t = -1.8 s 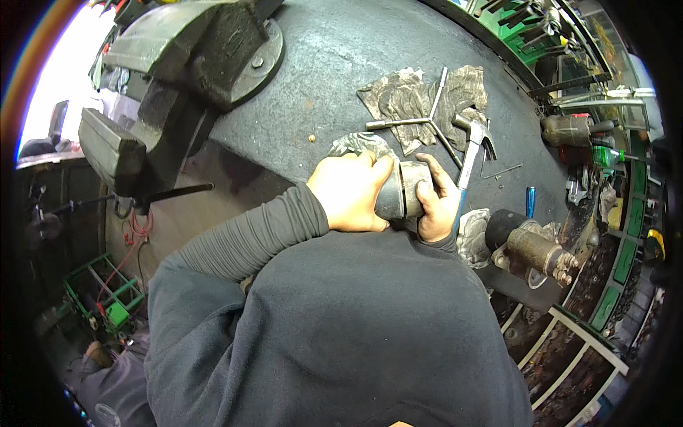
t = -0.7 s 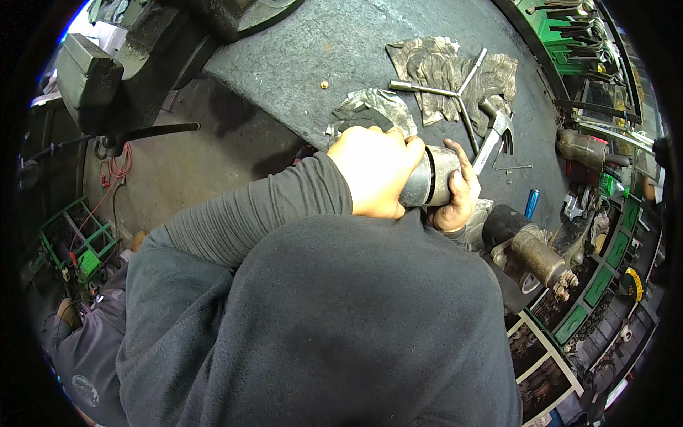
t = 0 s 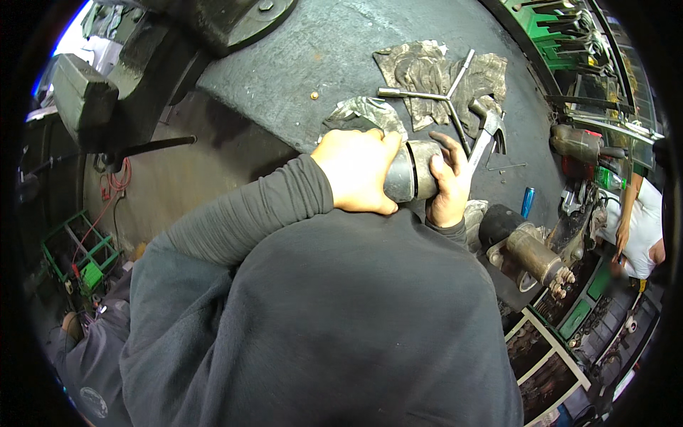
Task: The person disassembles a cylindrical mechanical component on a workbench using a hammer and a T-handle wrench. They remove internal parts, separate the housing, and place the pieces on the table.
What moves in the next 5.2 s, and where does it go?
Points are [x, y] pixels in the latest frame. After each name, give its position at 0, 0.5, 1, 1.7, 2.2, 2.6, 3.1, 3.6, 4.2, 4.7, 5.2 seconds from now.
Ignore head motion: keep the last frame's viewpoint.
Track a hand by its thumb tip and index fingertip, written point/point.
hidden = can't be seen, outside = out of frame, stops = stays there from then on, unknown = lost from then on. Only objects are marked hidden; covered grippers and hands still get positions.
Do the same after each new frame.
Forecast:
dark cylindrical motor housing: [398, 175] [401, 162] [426, 131] [448, 115] [456, 160] [458, 162] [442, 124] [438, 125] [403, 149] [402, 150] [392, 132]
round metal end cap: [425, 169] [434, 154] [450, 85] [466, 56] [486, 116] [484, 119] [466, 88] [455, 89] [406, 110] [404, 107] [414, 118]
armature shaft with pinion gear: hidden hidden hidden [431, 179] [450, 207] hidden hidden hidden [396, 179] [395, 178] [403, 164]
left hand: [386, 203]/[386, 141] [397, 191]/[402, 121] [433, 165]/[421, 50] [451, 74]/[459, 74] [467, 120]/[482, 141] [467, 126]/[491, 143] [460, 106]/[476, 104] [440, 130]/[457, 102] [413, 123]/[413, 140] [404, 116]/[415, 129] [394, 95]/[420, 127]
right hand: [430, 159]/[433, 132] [431, 154]/[458, 146] [428, 83]/[464, 51] [449, 182]/[438, 163] [443, 205]/[429, 204] [449, 213]/[435, 210] [435, 167]/[420, 169] [439, 172]/[428, 183] [388, 181]/[381, 187] [390, 178]/[387, 181] [382, 191]/[421, 150]

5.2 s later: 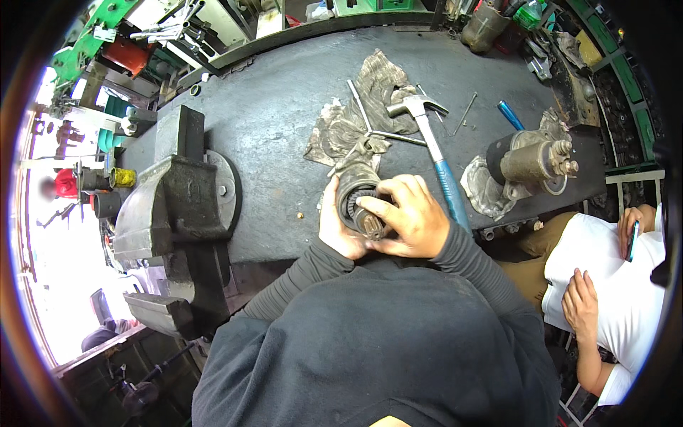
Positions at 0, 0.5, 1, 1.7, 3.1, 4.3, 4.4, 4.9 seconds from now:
dark cylindrical motor housing: [354, 196] [330, 190] [345, 192] [354, 198] [367, 173] stops
round metal end cap: [357, 173] hidden hidden hidden hidden [387, 184] stops
armature shaft with pinion gear: [366, 216] [339, 191] [323, 193] [339, 203] [355, 170] [347, 173] stops
claw hammer with blue handle: [437, 156] [437, 156] [428, 140] [450, 172] [453, 217] [470, 213] [472, 206] [444, 192]
left hand: [331, 175]/[368, 173] [323, 225]/[293, 176] [331, 205]/[326, 176] [340, 211]/[341, 187] [354, 181]/[357, 159] [334, 184]/[360, 161] [333, 184]/[356, 161] [339, 185]/[351, 158]
right hand: [374, 241]/[363, 200] [330, 203]/[338, 176] [418, 153]/[422, 133] [435, 153]/[435, 137] [436, 219]/[429, 200] [439, 205]/[441, 185] [447, 205]/[453, 195] [428, 172]/[439, 156]

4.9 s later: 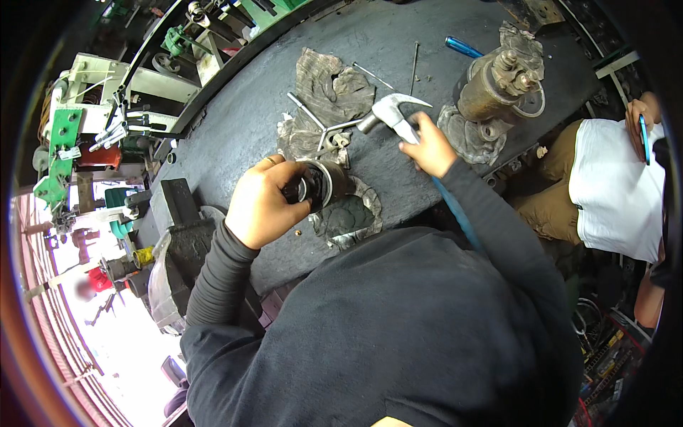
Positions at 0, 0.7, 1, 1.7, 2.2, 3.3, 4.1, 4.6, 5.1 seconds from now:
dark cylindrical motor housing: [323, 185] [342, 191] [347, 193] [317, 191] [325, 206] [377, 179] [361, 189] [358, 193] [356, 194]
round metal end cap: [341, 180] [359, 187] [359, 184] [356, 177] [352, 182] [397, 167] [372, 166] [372, 175] [372, 175]
armature shaft with pinion gear: [302, 189] [323, 200] [329, 197] [265, 208] [293, 222] hidden hidden hidden hidden
claw hammer with blue handle: [425, 158] [408, 135] [408, 135] [408, 135] [408, 135] [408, 135] [408, 135] [404, 128] [407, 156]
left hand: [302, 203]/[302, 174] [318, 212]/[324, 185] [326, 213]/[331, 183] [283, 216]/[268, 194] [306, 231]/[293, 211] [379, 205]/[363, 162] [369, 212]/[338, 172] [363, 215]/[336, 179] [363, 219]/[335, 179]
right hand: [400, 144]/[406, 123] [373, 214]/[352, 180] [432, 216]/[408, 192] [407, 196]/[390, 184] [384, 215]/[372, 192] [412, 177]/[395, 157] [365, 156]/[363, 146] [393, 123]/[398, 99] [392, 148]/[393, 136]

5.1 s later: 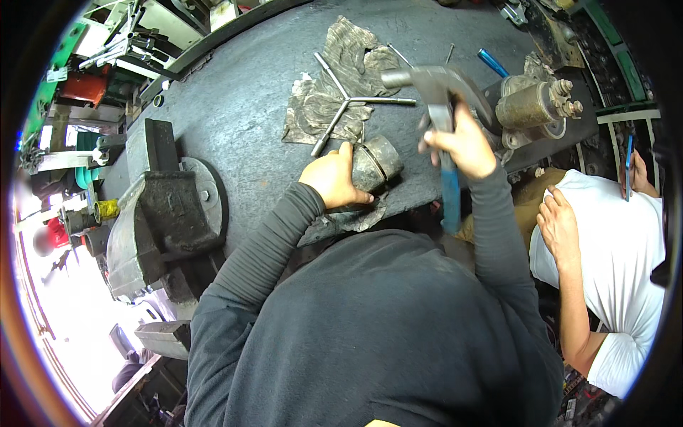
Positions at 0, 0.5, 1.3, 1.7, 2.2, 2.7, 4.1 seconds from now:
dark cylindrical motor housing: [363, 172] [364, 170] [351, 180] [346, 177] [344, 178] [344, 181] [341, 173]
round metal end cap: [383, 156] [385, 145] [379, 151] [375, 154] [375, 149] [374, 150] [382, 131]
armature shaft with pinion gear: hidden [327, 209] [318, 222] [315, 224] [313, 222] [308, 225] [315, 217]
claw hammer with blue handle: [445, 141] [450, 229] [440, 212] [436, 218] [437, 211] [456, 202] [452, 208]
left hand: [366, 199]/[343, 152] [372, 189]/[344, 158] [366, 195]/[335, 164] [359, 195]/[332, 165] [360, 190]/[332, 165] [354, 191]/[334, 165] [351, 171]/[347, 161]
right hand: [424, 131]/[422, 121] [412, 227]/[423, 186] [400, 214]/[400, 177] [393, 231]/[388, 187] [394, 217]/[395, 176] [406, 208]/[411, 167] [408, 213]/[405, 171]

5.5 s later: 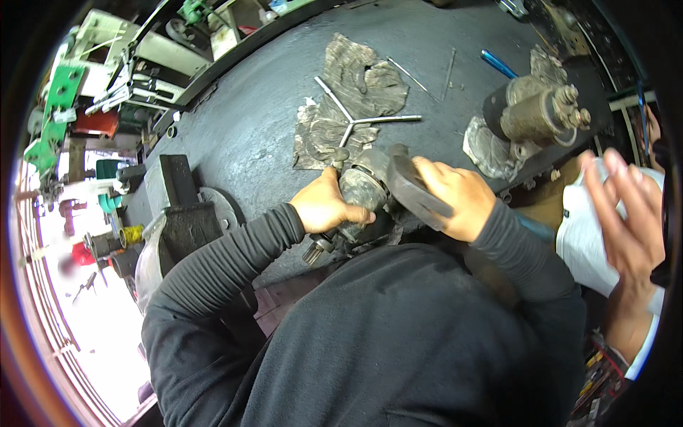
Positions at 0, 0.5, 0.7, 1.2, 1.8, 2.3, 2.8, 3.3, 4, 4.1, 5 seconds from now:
dark cylindrical motor housing: [359, 194] [358, 184] [357, 180] [356, 170] [349, 182] [303, 182] [298, 193] [337, 181] [339, 204] [338, 209] [343, 230]
round metal end cap: [375, 163] hidden hidden hidden [375, 185] stops
armature shaft with pinion gear: [321, 246] hidden hidden hidden hidden [263, 214] [265, 233] [337, 148] [337, 187] [335, 197] [319, 232]
claw hammer with blue handle: [459, 203] [448, 204] [444, 205] [430, 207] [422, 218] [457, 178] [436, 108] [443, 114] stops
left hand: [368, 216]/[337, 172] [342, 215]/[339, 171] [332, 204]/[340, 172] [324, 198]/[335, 168] [306, 203]/[321, 165] [291, 212]/[287, 165] [299, 213]/[294, 170] [344, 206]/[332, 142] [359, 233]/[337, 174] [358, 235]/[338, 183] [365, 242]/[348, 203]
right hand: [412, 212]/[411, 165] [460, 205]/[431, 174] [420, 200]/[392, 178] [385, 144]/[390, 138] [366, 125]/[317, 120] [431, 171]/[435, 148] [411, 104]/[415, 85] [398, 95]/[384, 91] [350, 184]/[338, 169] [346, 196]/[339, 176] [342, 231]/[341, 196]

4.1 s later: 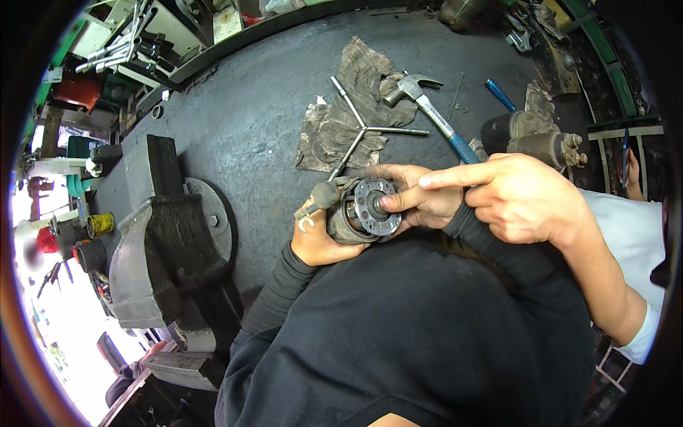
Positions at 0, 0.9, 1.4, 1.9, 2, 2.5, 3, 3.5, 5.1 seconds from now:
dark cylindrical motor housing: [354, 215] [357, 236] [365, 247] [357, 223] [341, 187] [313, 136] [282, 108] [271, 99] [442, 182]
armature shaft with pinion gear: [375, 204] [368, 236] [375, 250] [345, 216] [340, 211] [320, 189] [294, 173] stops
left hand: [367, 242]/[352, 187] [376, 248]/[362, 208] [377, 252]/[362, 215] [375, 238]/[343, 177] [369, 218]/[321, 154] [324, 140]/[299, 110] [271, 109]/[271, 92] [254, 94]/[265, 79] [454, 204]/[431, 165]
right hand: [377, 203]/[356, 181] [367, 238]/[356, 202] [379, 253]/[363, 210] [433, 179]/[380, 151] [440, 155]/[378, 136] [328, 192]/[335, 146] [320, 187]/[320, 142] [374, 189]/[358, 150] [461, 209]/[474, 163]

